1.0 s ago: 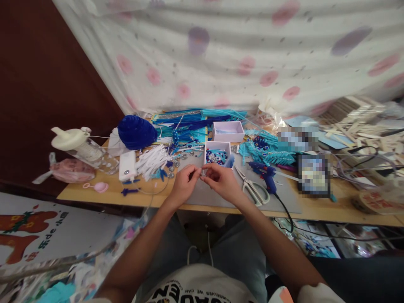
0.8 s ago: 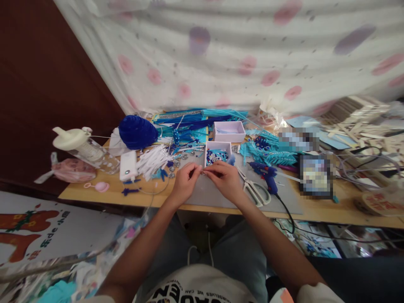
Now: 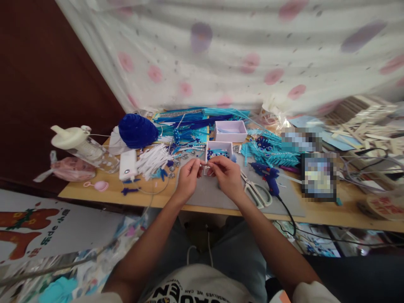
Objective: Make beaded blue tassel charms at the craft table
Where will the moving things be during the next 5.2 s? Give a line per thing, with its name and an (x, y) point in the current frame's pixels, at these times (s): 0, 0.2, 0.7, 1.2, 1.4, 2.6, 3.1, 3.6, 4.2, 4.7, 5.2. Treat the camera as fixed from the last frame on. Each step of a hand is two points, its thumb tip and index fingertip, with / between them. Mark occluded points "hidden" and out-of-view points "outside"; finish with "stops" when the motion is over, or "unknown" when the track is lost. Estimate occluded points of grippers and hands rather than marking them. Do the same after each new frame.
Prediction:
thin pin with small beads: (205, 166) (204, 164) (204, 164) (204, 163) (205, 164) (206, 163) (218, 138) (221, 130) (225, 150) (221, 155) (233, 151)
left hand: (199, 160)/(206, 167) (200, 163)/(205, 159) (201, 163)/(199, 161) (201, 163)/(200, 161) (202, 163)/(201, 162) (205, 159)/(207, 165) (231, 120)/(226, 128) (227, 122)/(223, 129) (225, 147)/(219, 157) (220, 150)/(216, 160) (207, 118)/(207, 127)
right hand: (209, 164)/(208, 167) (209, 162)/(209, 165) (206, 161)/(206, 164) (206, 161)/(205, 165) (207, 162)/(205, 165) (210, 163)/(208, 164) (213, 145)/(211, 147) (222, 132)/(216, 131) (224, 154)/(223, 150) (222, 158)/(218, 156) (234, 152)/(232, 153)

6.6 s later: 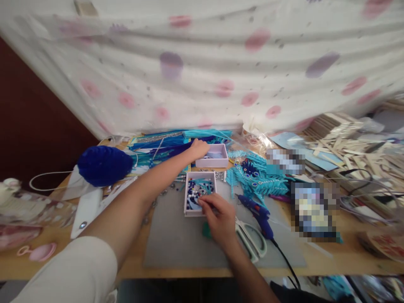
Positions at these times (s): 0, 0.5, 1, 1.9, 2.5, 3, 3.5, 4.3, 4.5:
thin pin with small beads: (199, 199) (212, 192) (210, 197) (205, 197) stops
left hand: (202, 154)/(204, 155) (204, 145)/(206, 145) (178, 174)/(180, 174) (163, 180)/(163, 180) (156, 200)/(156, 197) (141, 202)/(150, 197) (161, 199)/(166, 195) (156, 197)/(160, 196) (155, 200)/(159, 204)
right hand: (201, 201)/(196, 204) (213, 192)/(212, 193) (210, 197)/(210, 195) (203, 200)/(204, 199) stops

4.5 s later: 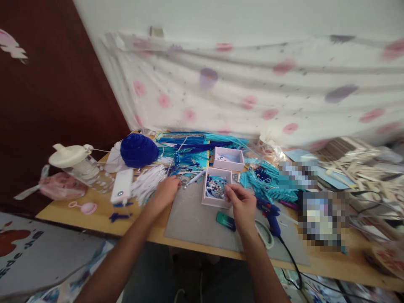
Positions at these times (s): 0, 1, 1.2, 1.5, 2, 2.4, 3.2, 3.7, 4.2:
light blue beaded tassel on a cord: (230, 157) (230, 157) (230, 157) (230, 157) (230, 157) (230, 157) (230, 157) (230, 147) (224, 146)
left hand: (178, 185)/(181, 189) (191, 155)/(190, 152) (189, 157)/(187, 153) (175, 162)/(174, 159) unknown

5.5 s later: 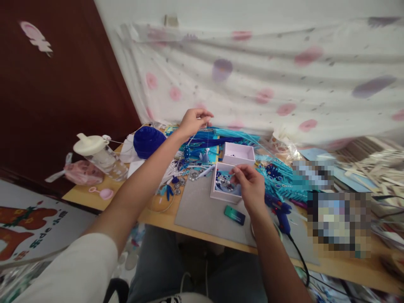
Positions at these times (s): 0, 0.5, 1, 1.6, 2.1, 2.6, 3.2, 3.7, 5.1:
light blue beaded tassel on a cord: (208, 156) (214, 153) (220, 164) (217, 173) (211, 172) (201, 154) (213, 146) stops
thin pin with small beads: (234, 169) (209, 158) (214, 169) (214, 176) (208, 181) (225, 177) (226, 183) (222, 188) (222, 189)
left hand: (210, 119)/(213, 117) (226, 103)/(229, 96) (218, 139)/(222, 137) (224, 138)/(226, 132) (202, 116)/(205, 109) (224, 105)/(230, 101) (210, 125)/(213, 122) (190, 139)/(194, 138) (188, 134)/(189, 133)
right hand: (233, 167)/(233, 171) (206, 157)/(209, 162) (216, 170)/(214, 175) (216, 178)/(216, 184) (210, 183)/(209, 186) (223, 177)/(225, 183) (226, 183)/(227, 189) (222, 189)/(223, 195) (223, 191)/(223, 198)

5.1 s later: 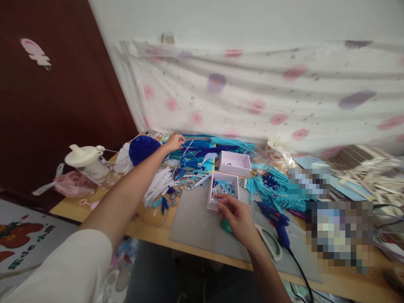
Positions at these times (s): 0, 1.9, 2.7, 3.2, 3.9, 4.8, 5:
left hand: (184, 143)/(186, 143) (225, 162)/(221, 160) (232, 150)/(228, 148) (225, 163)/(222, 160) (225, 152)/(225, 151) unknown
right hand: (219, 203)/(219, 210) (222, 207)/(222, 216) (223, 208)/(222, 214) (224, 208)/(224, 215) (224, 207)/(224, 214) (229, 206)/(225, 210) (229, 206)/(225, 210)

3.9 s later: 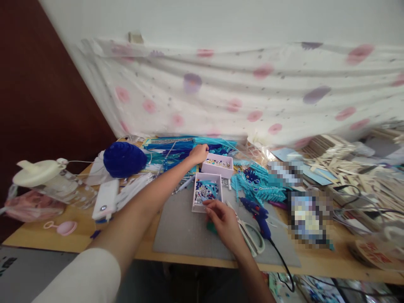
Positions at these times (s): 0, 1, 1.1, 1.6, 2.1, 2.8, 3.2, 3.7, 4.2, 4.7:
thin pin with small beads: (204, 204) (208, 205) (208, 205) (207, 205) (212, 204) (185, 214) stops
right hand: (207, 208)/(207, 216) (211, 207)/(208, 211) (211, 207)/(208, 211) (211, 207)/(208, 211) (214, 203)/(212, 206) (187, 214)/(184, 218) (184, 213)/(182, 217) (183, 215)/(182, 219) stops

